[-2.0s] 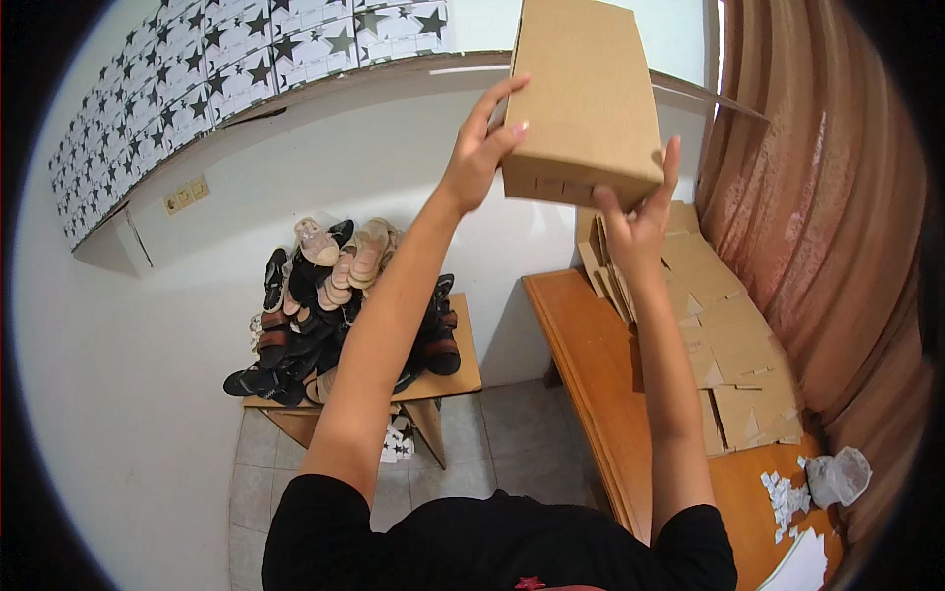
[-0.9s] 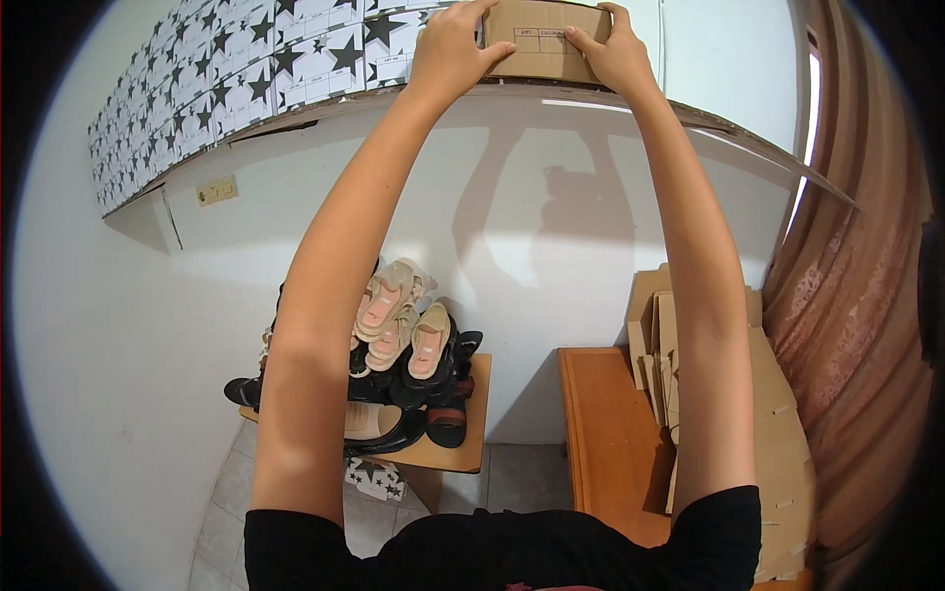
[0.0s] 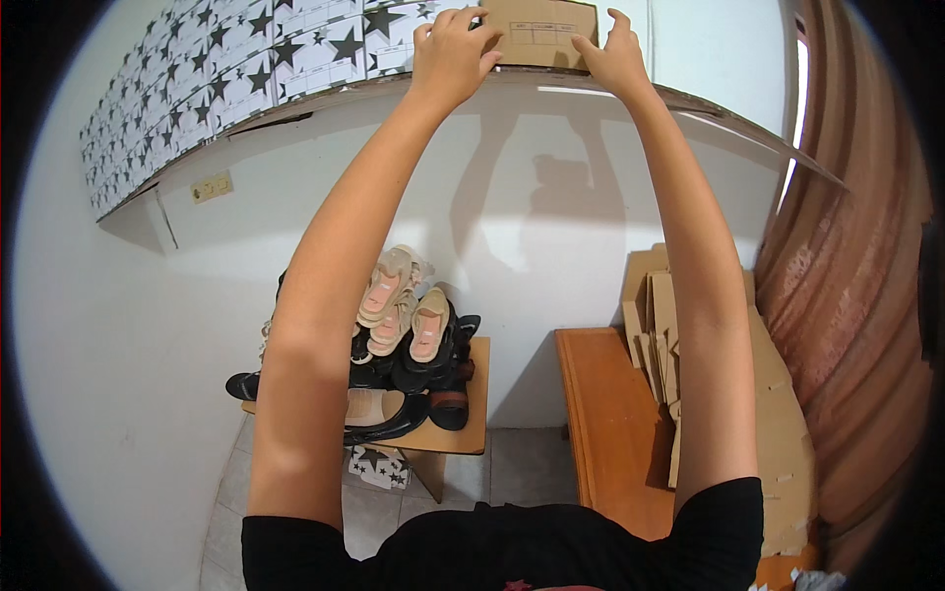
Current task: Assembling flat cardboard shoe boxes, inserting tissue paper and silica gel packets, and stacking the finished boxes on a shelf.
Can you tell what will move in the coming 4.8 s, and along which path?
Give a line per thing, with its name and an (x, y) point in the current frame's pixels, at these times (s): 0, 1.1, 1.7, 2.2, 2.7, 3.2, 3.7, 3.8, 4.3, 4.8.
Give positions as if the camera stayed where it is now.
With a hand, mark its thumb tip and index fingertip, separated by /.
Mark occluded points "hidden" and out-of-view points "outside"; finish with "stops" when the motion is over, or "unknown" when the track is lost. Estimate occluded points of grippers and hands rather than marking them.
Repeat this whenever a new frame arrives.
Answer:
brown cardboard folding shoe box: hidden (736, 352) (736, 352) (736, 352) (736, 352) (730, 342) (743, 340) (744, 337) (795, 388) (810, 510)
left hand: (499, 56)/(496, 31) (726, 531)/(736, 498) (716, 534)/(730, 501) (707, 483)/(725, 454) (732, 454)/(732, 446) (708, 388)/(702, 393) (720, 360)/(720, 356) (726, 350)/(727, 346) (766, 390)/(766, 393) (782, 487)/(784, 488)
right hand: (571, 37)/(610, 14) (750, 532)/(763, 530) (708, 533)/(731, 534) (719, 521)/(735, 524) (747, 474)/(755, 481) (729, 482)/(749, 486) (729, 480)/(745, 486) (729, 478)/(747, 481) (781, 497)/(780, 498) unknown

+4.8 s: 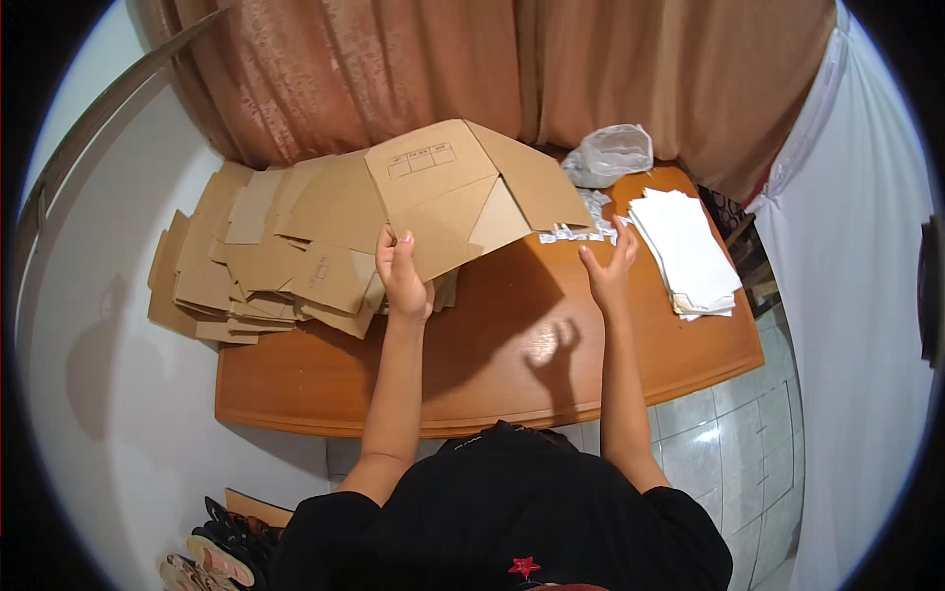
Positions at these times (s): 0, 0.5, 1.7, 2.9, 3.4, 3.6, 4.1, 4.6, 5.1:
brown cardboard folding shoe box: (465, 192) (581, 266) (610, 324) (581, 312) (577, 316) (578, 315) (578, 315) (573, 315) (570, 307)
left hand: (409, 234)/(412, 230) (495, 306)/(500, 297) (508, 343)/(508, 370) (546, 345)/(504, 311) (549, 365)/(504, 311) (557, 364)/(531, 309) (582, 359)/(566, 320) (582, 352)/(561, 310) (531, 322)/(502, 297)
right hand: (583, 248)/(618, 218) (667, 286)/(688, 276) (657, 319)/(686, 277) (637, 313)/(657, 291) (636, 320)/(636, 295) (637, 325)/(632, 301) (678, 305)/(668, 305) (602, 315)/(622, 276) (592, 311)/(617, 269)

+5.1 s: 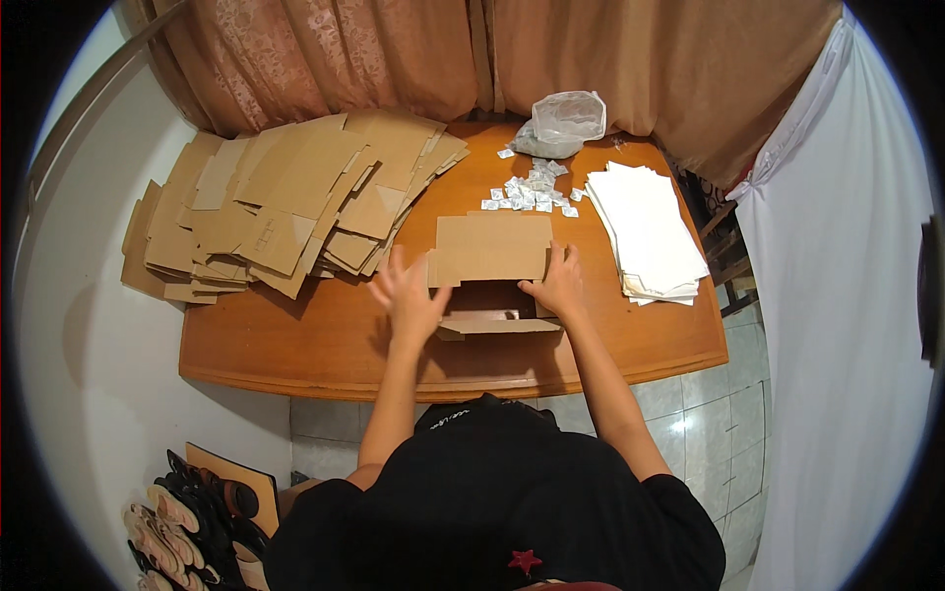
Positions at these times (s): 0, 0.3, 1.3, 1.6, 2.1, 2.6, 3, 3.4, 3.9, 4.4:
left hand: (452, 291)/(425, 264) (431, 284)/(404, 267) (466, 358)/(468, 317) (468, 305)/(438, 257) (470, 309)/(429, 246) (475, 298)/(434, 248) (465, 328)/(448, 284) (466, 287)/(444, 259) (468, 285)/(441, 254) (445, 298)/(433, 299)
right hand: (527, 284)/(557, 241) (525, 286)/(537, 243) (520, 282)/(534, 246) (517, 282)/(535, 247) (485, 287)/(466, 264) (484, 278)/(473, 253) (550, 269)/(556, 248) (535, 289)/(550, 255) (531, 289)/(545, 255) (537, 277)/(570, 253)

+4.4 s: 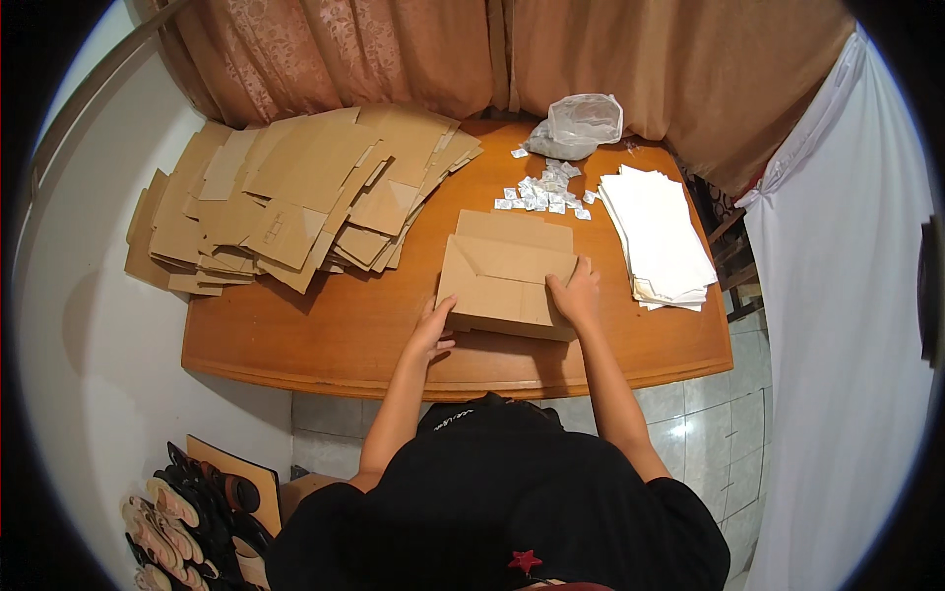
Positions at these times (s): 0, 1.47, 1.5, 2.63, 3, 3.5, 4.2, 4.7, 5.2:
brown cardboard folding shoe box: (509, 281) (517, 274) (518, 273) (457, 268) stops
white tissue paper sheet: (659, 233) (659, 233) (659, 233) (659, 233) (659, 233) (658, 236) (659, 234) (655, 231) (609, 225)
left hand: (458, 296)/(444, 297) (458, 253)/(462, 229) (463, 252)/(468, 227) (635, 305)/(624, 284) (639, 295)/(625, 280) (634, 279)/(630, 277) (638, 300)/(641, 291) (635, 262)/(633, 264) (589, 248)/(588, 235)
right hand: (550, 278)/(583, 255) (575, 286)/(584, 267) (577, 283)/(586, 261) (656, 303)/(660, 284) (655, 297)/(657, 287) (655, 294)/(659, 293) (661, 283)/(661, 285) (651, 292)/(653, 291) (660, 274)/(663, 267)

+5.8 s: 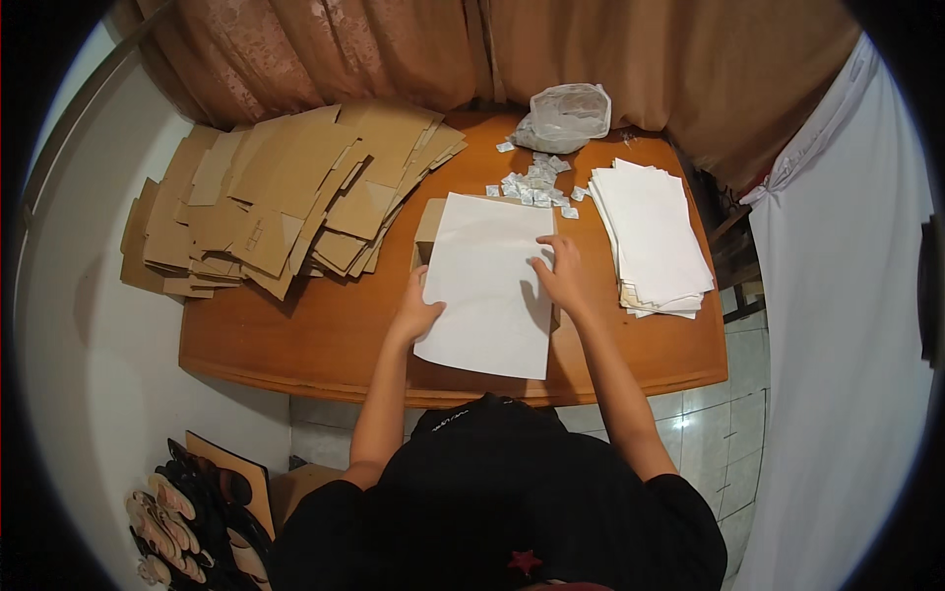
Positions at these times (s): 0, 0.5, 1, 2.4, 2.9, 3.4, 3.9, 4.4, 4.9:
white tissue paper sheet: (489, 285) (500, 280) (498, 256) (500, 261) (500, 266) (497, 276) stops
left hand: (439, 304)/(426, 268) (500, 325)/(498, 297) (503, 321)/(496, 283) (452, 223)/(444, 206) (457, 230)/(448, 209) (440, 241)/(451, 237) (451, 241)/(448, 231) (471, 297)/(483, 231) (497, 308)/(495, 310)
right hand: (535, 260)/(541, 240) (502, 251)/(501, 233) (496, 247)/(497, 225) (553, 234)/(572, 220) (558, 245)/(568, 230) (556, 244)/(555, 228) (532, 241)/(536, 236) (518, 237)/(527, 222) (502, 242)/(515, 233)

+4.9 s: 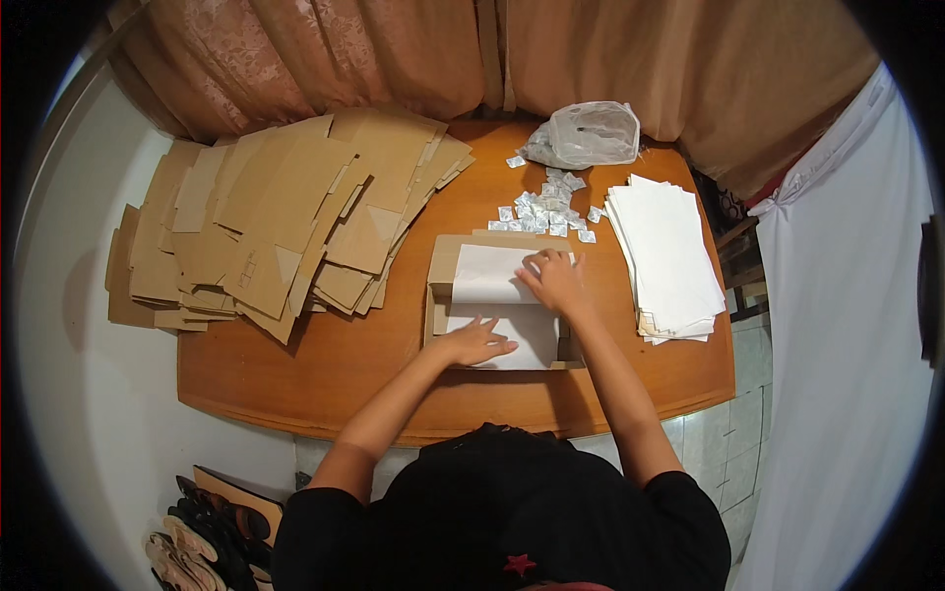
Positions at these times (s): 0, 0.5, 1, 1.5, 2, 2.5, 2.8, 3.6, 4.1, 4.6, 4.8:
white tissue paper sheet: (503, 304) (505, 308) (507, 312) (501, 304) (505, 300) (507, 300) (507, 308) (516, 326) (506, 322) stops
small white silica gel packet: hidden hidden (531, 210) (510, 329) (508, 341) (508, 341) (508, 341) hidden hidden hidden hidden
left hand: (516, 349)/(510, 343) (525, 289)/(524, 275) (518, 289)/(512, 273) (466, 274)/(433, 258) (473, 274)/(455, 252) (474, 266)/(469, 243) (461, 288)/(457, 275) (497, 338)/(498, 302) (536, 345)/(539, 285) (498, 318)/(487, 270) (456, 299)/(423, 265)
right hand: (518, 274)/(529, 261) (525, 228)/(538, 222) (523, 217)/(532, 216) (532, 296)/(532, 287) (546, 261)/(564, 250) (557, 274)/(595, 233) (566, 295)/(570, 287) (570, 304)/(561, 305) (574, 304)/(578, 279) (566, 335)/(576, 295) (571, 305)/(590, 274)

